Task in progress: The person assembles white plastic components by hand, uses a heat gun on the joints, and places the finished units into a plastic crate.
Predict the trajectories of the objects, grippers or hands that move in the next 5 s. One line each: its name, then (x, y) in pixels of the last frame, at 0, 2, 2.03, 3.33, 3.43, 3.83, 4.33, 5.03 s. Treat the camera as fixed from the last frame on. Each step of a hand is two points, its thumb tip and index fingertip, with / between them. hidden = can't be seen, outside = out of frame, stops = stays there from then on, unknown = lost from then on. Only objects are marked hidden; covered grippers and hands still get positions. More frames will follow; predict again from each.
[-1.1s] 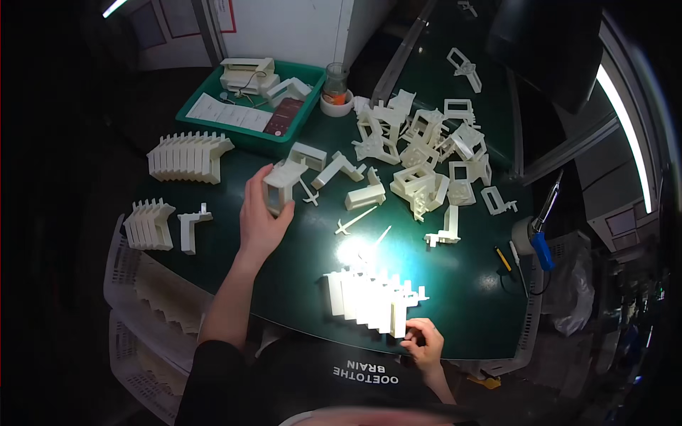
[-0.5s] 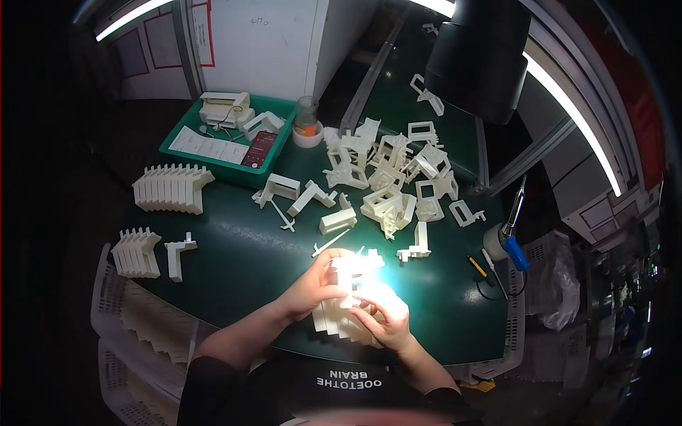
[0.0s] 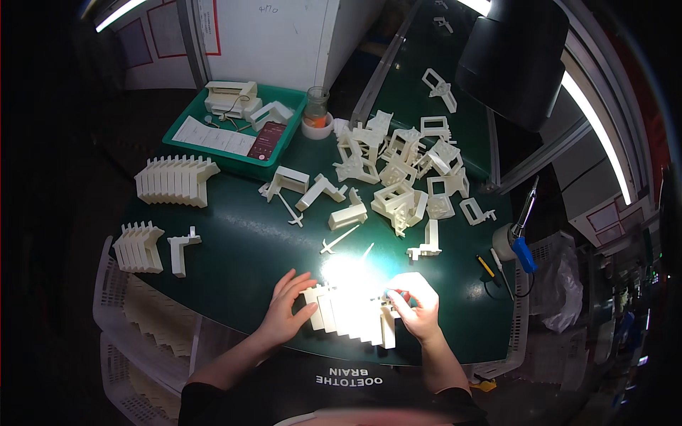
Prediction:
white plastic bracket: (319, 306) (302, 305) (302, 305) (302, 305) (302, 305) (302, 305) (302, 305) hidden
white plastic bracket: (289, 180) (289, 180) (289, 180) (353, 239) (353, 237) (355, 239) (246, 249) (281, 302)
white plastic bracket: (319, 191) (319, 191) (319, 191) (368, 242) (369, 241) (371, 242) (266, 256) (295, 302)
left hand: (312, 307)/(310, 280) (275, 196)/(264, 172) (279, 192)/(271, 169) (358, 262)/(359, 216) (361, 262)/(360, 217) (364, 265)/(363, 218) (266, 267)/(256, 232) (280, 227)/(290, 205)
right hand: (392, 294)/(391, 287) (344, 205)/(341, 184) (342, 201)/(339, 180) (378, 239)/(390, 225) (380, 240)/(395, 223) (390, 243)/(403, 228) (414, 254)/(427, 246) (377, 233)/(373, 216)

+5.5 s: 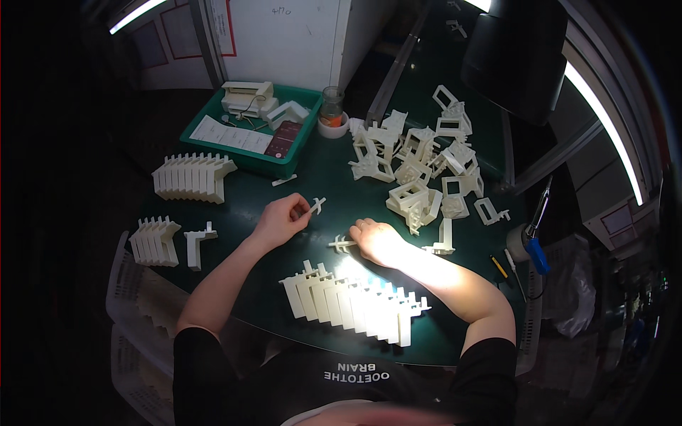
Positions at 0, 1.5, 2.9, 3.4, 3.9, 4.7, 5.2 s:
white plastic bracket: hidden hidden (298, 197) (295, 196) (292, 195) (359, 226) (364, 227)
white plastic bracket: hidden hidden (351, 153) (309, 191) (307, 192) (370, 231) (374, 232)
white plastic bracket: hidden hidden hidden (364, 141) (364, 180) (384, 238) (386, 237)
left hand: (305, 216)/(305, 211) (294, 245)/(299, 242) (304, 193)/(297, 188) (314, 201)/(304, 188) (317, 205)/(305, 179) (374, 254)/(369, 198) (376, 244)/(372, 205)
right hand: (363, 243)/(358, 235) (609, 158)/(620, 141) (358, 154)/(364, 149) (353, 166)/(360, 149) (378, 173)/(371, 162) (389, 229)/(385, 226) (392, 232)/(388, 225)

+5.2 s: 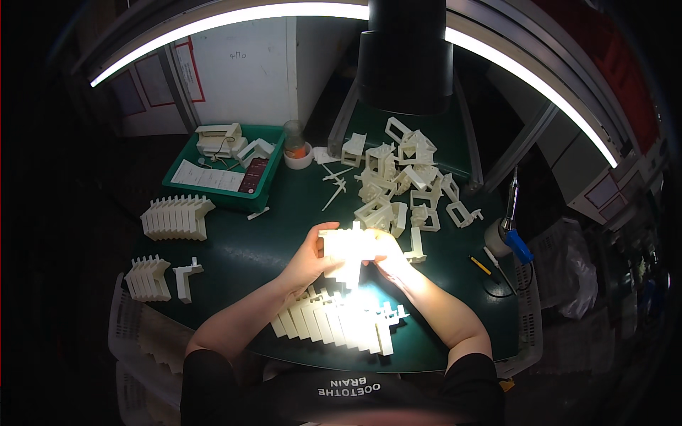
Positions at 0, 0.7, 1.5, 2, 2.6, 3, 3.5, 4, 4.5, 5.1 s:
white plastic bracket: (331, 247) (296, 241) (258, 316) (277, 325) stops
white plastic bracket: (342, 250) (310, 248) (270, 314) (289, 324) stops
white plastic bracket: (355, 253) (326, 248) (281, 315) (301, 324) stops
white plastic bracket: (354, 149) (354, 149) (354, 149) (354, 149) (318, 179) (299, 218) (297, 220) (302, 218) (303, 219) (314, 228)
white plastic bracket: hidden hidden hidden (384, 130) (384, 130) (384, 130) (385, 137) (308, 205) (312, 215) (325, 229)
white plastic bracket: hidden hidden hidden hidden hidden hidden hidden (331, 165) (341, 167) (345, 234)
left hand: (345, 261)/(338, 226) (312, 258)/(300, 220) (263, 315)/(256, 298) (263, 269)/(261, 248) (305, 217)/(288, 186) (304, 220)/(297, 204) (301, 220)/(299, 211) (296, 208)/(313, 207) (318, 231)/(307, 198) (331, 240)/(328, 217)
right hand: (360, 249)/(357, 243) (358, 251)/(355, 239) (401, 338)/(402, 331) (416, 266)/(419, 253) (318, 186)/(329, 152) (366, 164)/(370, 152) (391, 141)/(394, 131) (340, 237)/(326, 224) (358, 165)/(346, 155) (346, 253)/(346, 250)

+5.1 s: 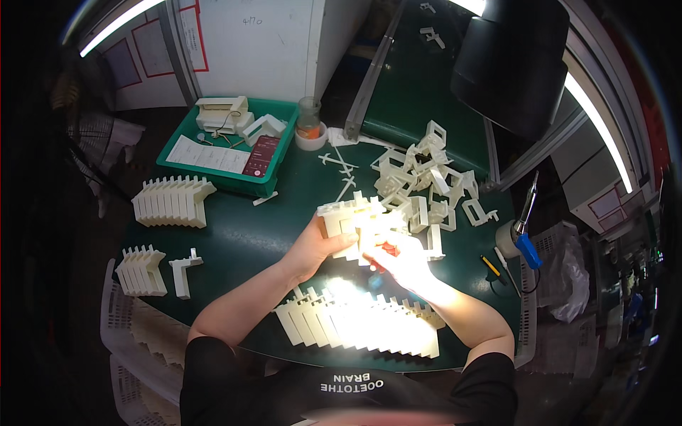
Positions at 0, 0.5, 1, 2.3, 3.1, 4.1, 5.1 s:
white plastic bracket: (332, 222) (341, 236) (345, 236) (310, 271) (253, 327) (253, 327) hidden
white plastic bracket: (350, 226) (360, 241) (361, 242) (329, 273) (266, 326) (266, 326) hidden
white plastic bracket: (369, 231) (373, 245) (374, 245) (346, 271) (279, 325) (279, 325) hidden
white plastic bracket: hidden hidden hidden hidden hidden (425, 168) (368, 185)
left hand: (351, 237)/(347, 208) (359, 256)/(360, 229) (362, 257)/(363, 231) (335, 289)/(312, 230) (249, 324)/(224, 296) (329, 239)/(340, 221) (326, 183)/(332, 170)
right hand: (366, 251)/(365, 247) (371, 265)/(368, 262) (374, 266)/(370, 264) (358, 310)/(349, 296) (367, 290)/(363, 284) (420, 175)/(430, 162) (427, 257)/(432, 236)

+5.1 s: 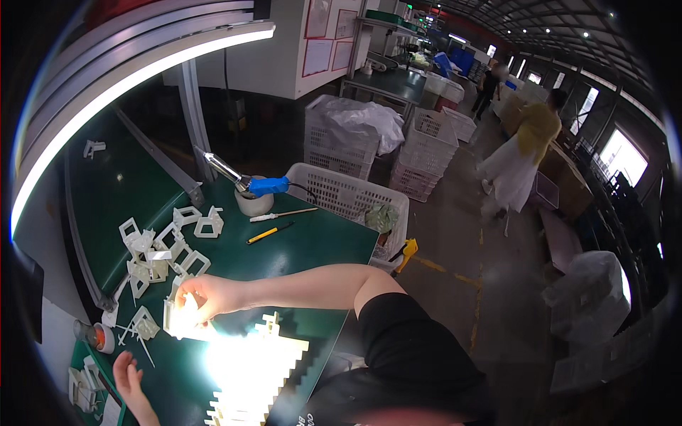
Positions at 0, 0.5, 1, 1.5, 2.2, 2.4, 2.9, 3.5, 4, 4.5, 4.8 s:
white plastic bracket: (144, 324) (144, 324) (144, 324) (144, 324) (144, 324) (144, 324) (144, 324) (144, 324) (144, 324) (138, 310) (173, 347)
white plastic bracket: (185, 311) (236, 256) (239, 254) (238, 257) (237, 259) (238, 259) (239, 261) (238, 269) (175, 360) (149, 361) (170, 362)
left hand: (133, 356)/(127, 343) (96, 341)/(86, 333) (97, 310)/(92, 302) (99, 303)/(97, 295) (106, 287)/(107, 280) (111, 280)/(112, 275) (135, 253)/(139, 250) (104, 355)/(87, 343) (192, 371)/(167, 350) (162, 365)/(140, 357) (187, 368)/(158, 347)
right hand: (202, 320)/(189, 304) (250, 252)/(239, 238) (252, 249)/(242, 237) (249, 255)/(240, 242) (247, 257)/(239, 243) (247, 258)/(239, 244) (247, 259)/(239, 246) (247, 262)/(236, 247) (154, 297)/(145, 290) (155, 321)/(150, 315) (176, 355)/(175, 351)

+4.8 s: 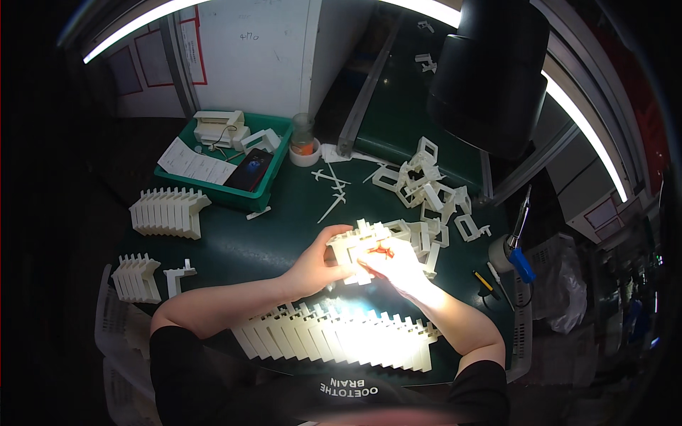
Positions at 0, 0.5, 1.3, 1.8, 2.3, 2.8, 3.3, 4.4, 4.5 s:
row of nested white plastic parts: (336, 337) (336, 337) (324, 333) (339, 338) (341, 342) (347, 344) (352, 344) (364, 344) (364, 344)
white plastic bracket: (364, 250) (359, 269) (233, 339) (251, 338) (263, 337) (276, 337) (260, 335) (280, 339) (280, 339)
white plastic bracket: (344, 251) (341, 272) (221, 345) (243, 340) (260, 337) (274, 337) (253, 335) (261, 339) (261, 339)
white plastic bracket: hidden hidden (430, 348) (436, 344) (431, 348) (431, 354) (433, 357) (472, 323) (475, 322)
left hand: (352, 273)/(351, 232) (348, 286)/(348, 244) (229, 341)/(208, 308) (237, 343)/(226, 314) (219, 330)/(218, 313) (220, 330)/(219, 314) (211, 326)/(212, 314) (219, 330)/(216, 312) (223, 332)/(217, 311)
right hand: (361, 258)/(358, 252) (366, 278)/(359, 266) (433, 346)/(432, 344) (426, 353)/(432, 347) (428, 356)/(429, 351) (428, 360)/(430, 358) (433, 358)/(434, 362) (482, 326)/(485, 325) (467, 343)/(470, 339)

